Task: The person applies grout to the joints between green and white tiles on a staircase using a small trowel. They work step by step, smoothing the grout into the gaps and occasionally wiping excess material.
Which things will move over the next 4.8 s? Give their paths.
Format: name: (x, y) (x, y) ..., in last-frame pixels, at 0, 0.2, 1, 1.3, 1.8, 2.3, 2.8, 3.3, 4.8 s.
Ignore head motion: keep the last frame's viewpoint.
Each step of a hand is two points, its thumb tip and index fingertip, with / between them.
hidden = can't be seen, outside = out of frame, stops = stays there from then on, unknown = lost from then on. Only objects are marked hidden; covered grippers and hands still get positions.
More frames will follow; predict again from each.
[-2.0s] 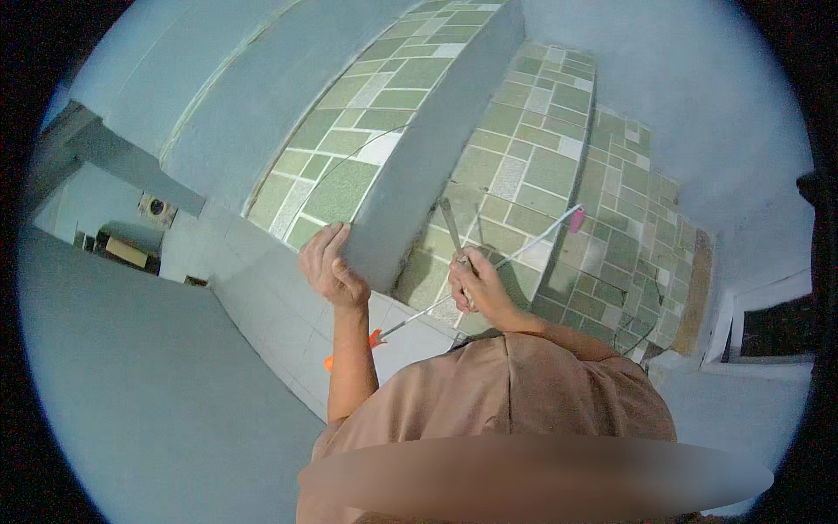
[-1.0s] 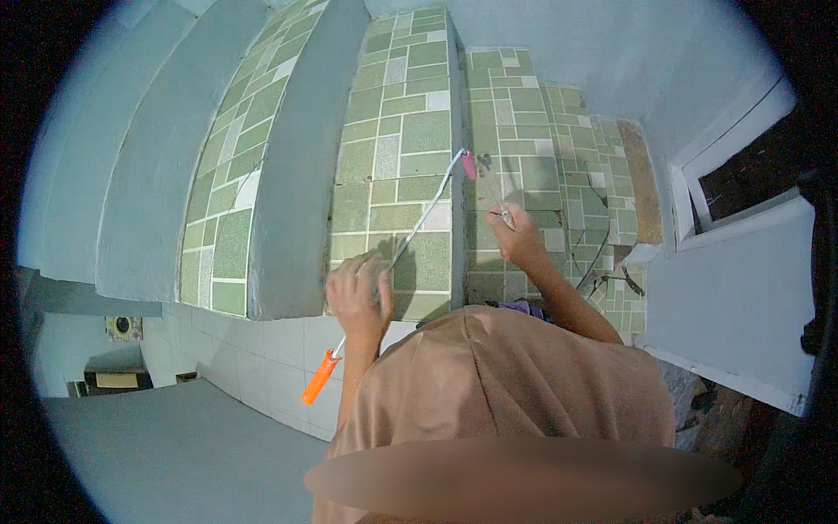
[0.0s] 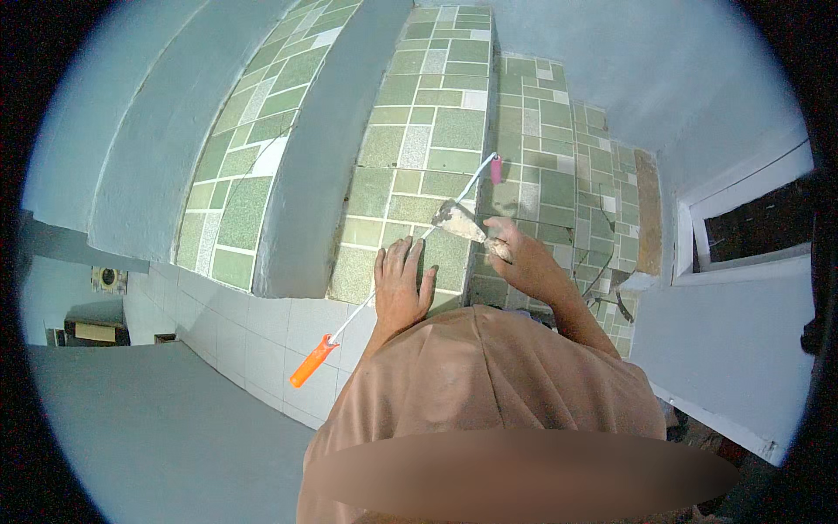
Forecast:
small metal trowel: (471, 229) (470, 224) (430, 208) (414, 206) (399, 207) (399, 207) (399, 207) (396, 203) (433, 212)
right hand: (493, 258)/(490, 225) (490, 251)/(486, 223) (449, 235)/(441, 211) (433, 227)/(425, 204) (459, 183)/(461, 170) (495, 176)/(506, 165) (481, 175)/(487, 159) (419, 224)/(418, 201) (449, 232)/(444, 213)

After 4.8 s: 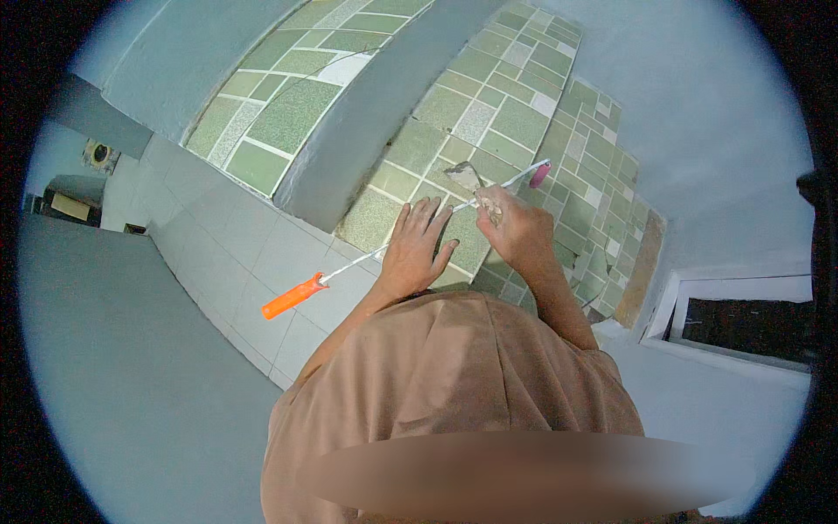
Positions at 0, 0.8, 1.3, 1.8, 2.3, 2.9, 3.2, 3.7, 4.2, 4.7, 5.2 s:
small metal trowel: (475, 189) (460, 179) (455, 187) (445, 190) stops
right hand: (483, 213)/(485, 194) (466, 201)/(474, 186) (461, 209)/(469, 193) (448, 217)/(456, 199) stops

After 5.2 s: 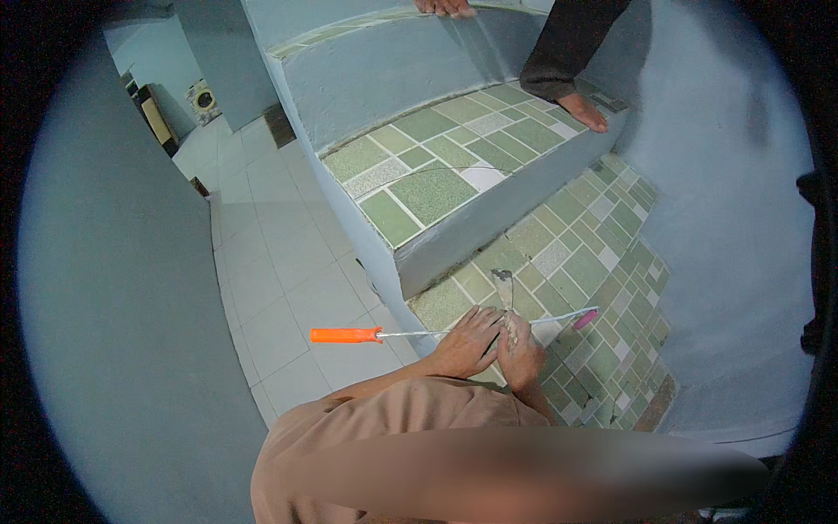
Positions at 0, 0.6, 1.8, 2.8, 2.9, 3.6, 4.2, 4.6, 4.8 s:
small metal trowel: (508, 305) (509, 305) (480, 220) (451, 146) (451, 145) (442, 149) stops
left hand: (498, 347)/(503, 322) (500, 347)/(505, 320) (365, 305)/(373, 279) (409, 150)/(414, 135) (413, 150)/(418, 136) (432, 161)/(430, 149) stops
right hand: (502, 331)/(515, 319) (503, 330)/(518, 318) (472, 275)/(498, 253) (439, 174)/(468, 176) (438, 175)/(467, 176) (429, 181)/(459, 177) (433, 182)/(464, 168) (426, 182)/(454, 167) (427, 181)/(455, 170)

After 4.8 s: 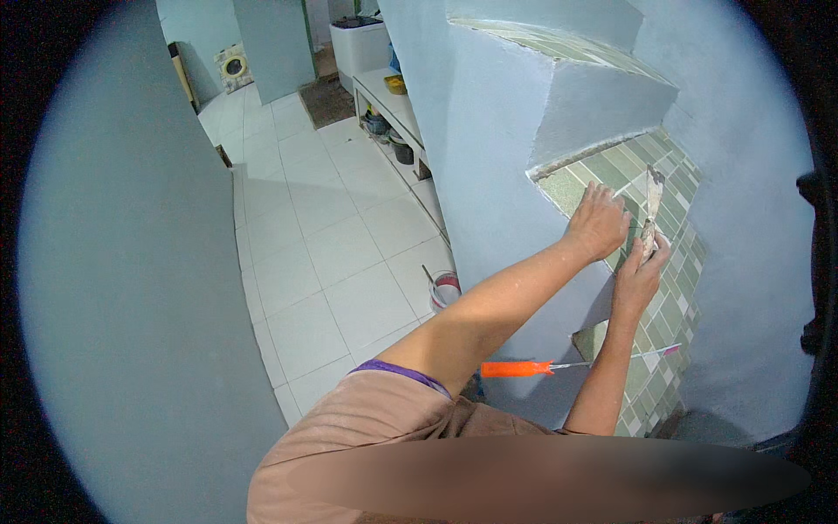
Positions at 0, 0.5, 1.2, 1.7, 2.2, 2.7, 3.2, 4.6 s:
small metal trowel: (652, 214) (648, 211) (645, 210) (642, 209) (640, 208) stops
right hand: (640, 240)/(655, 235) (636, 239)/(656, 225) (634, 238)/(651, 228) (627, 237)/(655, 224) (623, 238)/(649, 223) (619, 238)/(644, 224) stops

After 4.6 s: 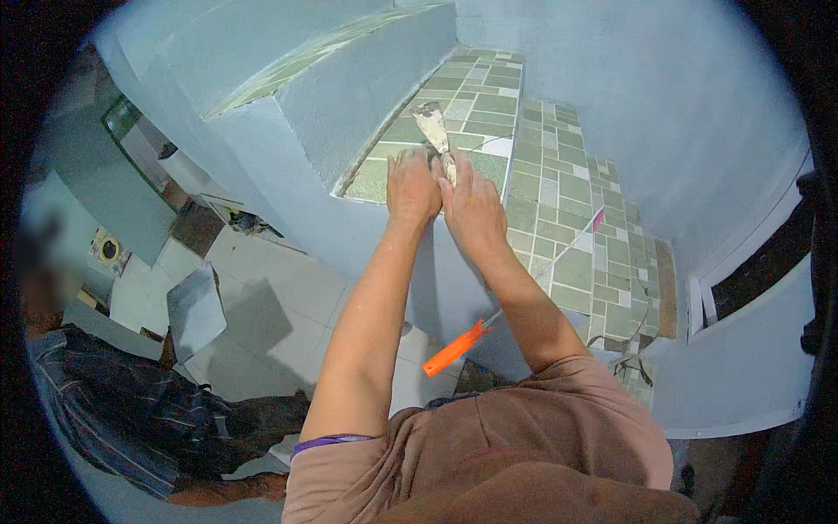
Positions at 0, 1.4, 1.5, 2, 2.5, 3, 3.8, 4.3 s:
small metal trowel: (439, 141) (436, 140) (434, 138) (595, 293) (678, 392) (634, 429) (650, 395) (657, 377)
left hand: (436, 161)/(425, 159) (431, 161)/(424, 159) (430, 162)/(421, 160) (416, 154)/(406, 151) (537, 239)/(540, 224) (574, 388)/(569, 370) (590, 347)/(588, 324) (597, 333)/(592, 304)
right hand: (442, 184)/(457, 151) (438, 184)/(455, 153) (439, 180)/(456, 150) (587, 324)/(590, 314) (658, 402)/(654, 406) (623, 444)/(614, 442) (610, 431)/(605, 427) (648, 391)/(643, 392)

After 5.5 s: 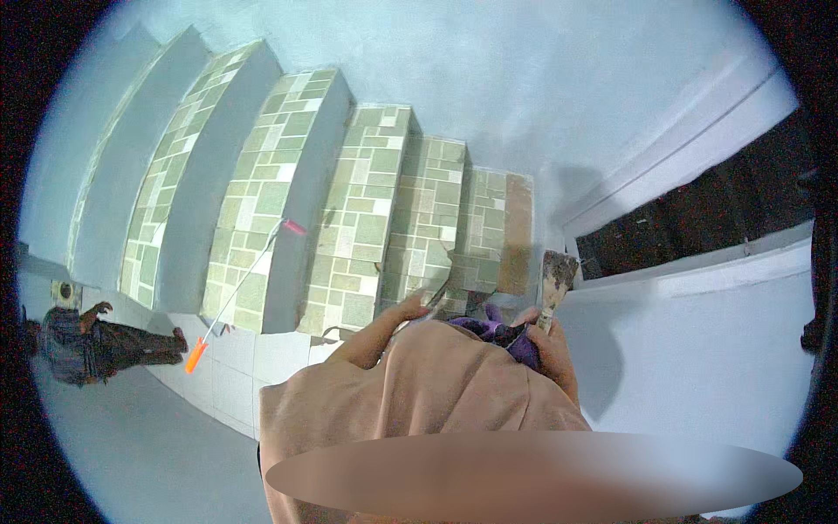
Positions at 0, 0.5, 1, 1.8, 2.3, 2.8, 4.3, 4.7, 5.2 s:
small metal trowel: (551, 295) (481, 292) (488, 287) (490, 282) (482, 285) (489, 301) (545, 314) (514, 281) (510, 259)
left hand: (431, 312)/(424, 287) (446, 345)/(454, 325) (311, 289)/(308, 282) (245, 292)/(237, 286) (245, 287)/(237, 282) (315, 287)/(313, 278) (411, 307)/(406, 310) (434, 266)/(426, 264) (449, 198)/(420, 184)
right hand: (525, 332)/(515, 327) (471, 313)/(468, 307) (484, 315)/(485, 310) (483, 308)/(484, 305) (474, 312)/(477, 307) (478, 327)/(478, 325) (538, 326)/(536, 327) (506, 289)/(505, 290) (499, 253)/(497, 256)

